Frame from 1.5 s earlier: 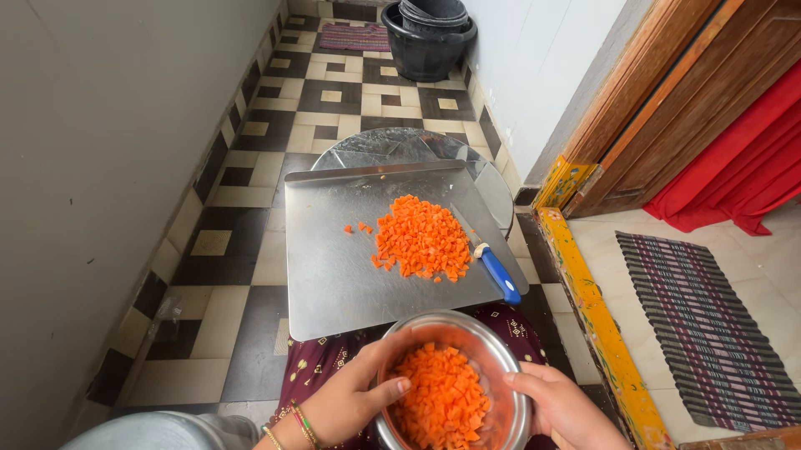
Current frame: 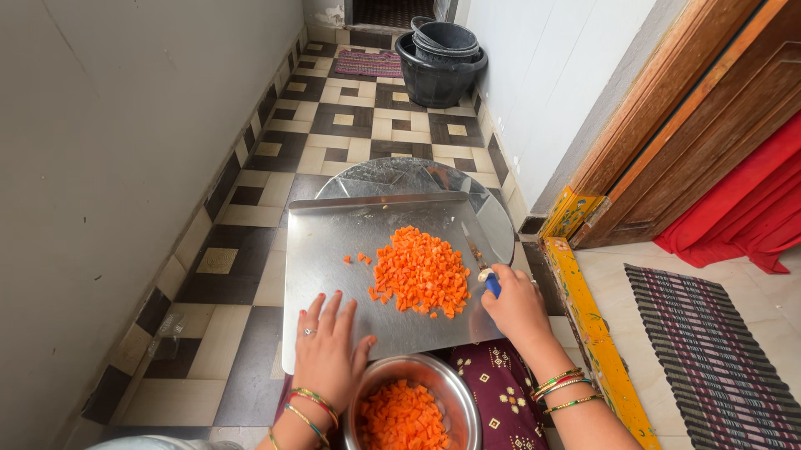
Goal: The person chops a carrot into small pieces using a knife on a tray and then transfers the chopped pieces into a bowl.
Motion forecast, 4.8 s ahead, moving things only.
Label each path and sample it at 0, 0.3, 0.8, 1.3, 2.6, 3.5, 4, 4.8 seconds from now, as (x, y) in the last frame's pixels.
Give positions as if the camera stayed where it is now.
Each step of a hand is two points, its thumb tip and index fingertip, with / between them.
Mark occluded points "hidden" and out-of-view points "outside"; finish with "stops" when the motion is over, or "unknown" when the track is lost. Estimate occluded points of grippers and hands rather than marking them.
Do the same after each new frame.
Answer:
blue-handled knife: (484, 271) (482, 268) (478, 252) stops
chopped carrot pieces: (421, 271) (421, 271) (421, 271) (421, 250) (414, 247) (417, 287) (408, 360) (415, 255)
left hand: (369, 339)/(351, 302) (362, 321)/(342, 288) (340, 281)/(340, 259) (366, 289)/(375, 275) (366, 293)/(374, 275) (401, 328)/(402, 306) (394, 391)/(388, 387) (388, 296)/(387, 279)
right hand: (489, 290)/(496, 268) (489, 288)/(494, 266) (486, 270)/(490, 252) (468, 295)/(464, 274) (466, 273)/(461, 257) (430, 341)/(426, 296) (444, 381)/(428, 364) (442, 311)/(439, 279)

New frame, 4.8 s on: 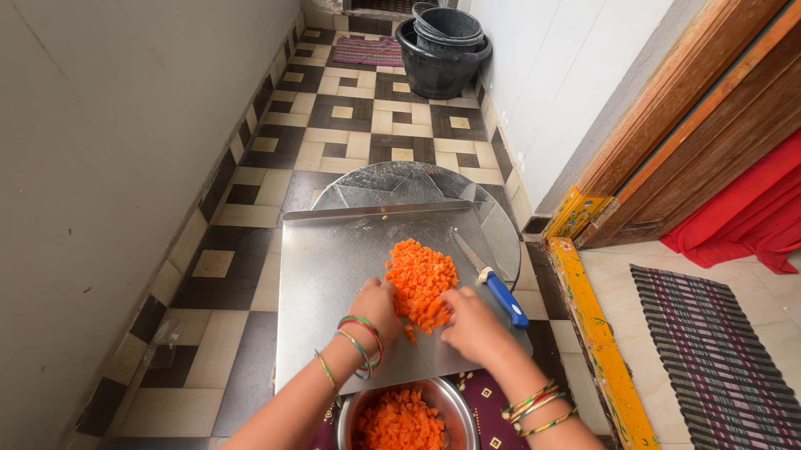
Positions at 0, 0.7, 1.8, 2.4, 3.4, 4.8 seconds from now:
chopped carrot pieces: (423, 297) (411, 422) (421, 324) (418, 414) (423, 308) (422, 276)
left hand: (391, 317)/(390, 298) (394, 434)/(399, 412) (404, 336)/(404, 308) (394, 425)/(396, 414) (405, 325)/(408, 302) (398, 267)/(410, 252)
right hand: (448, 334)/(444, 299) (441, 436)/(423, 404) (444, 349)/(429, 307) (454, 407)/(435, 395) (444, 325)/(430, 296) (448, 270)/(433, 253)

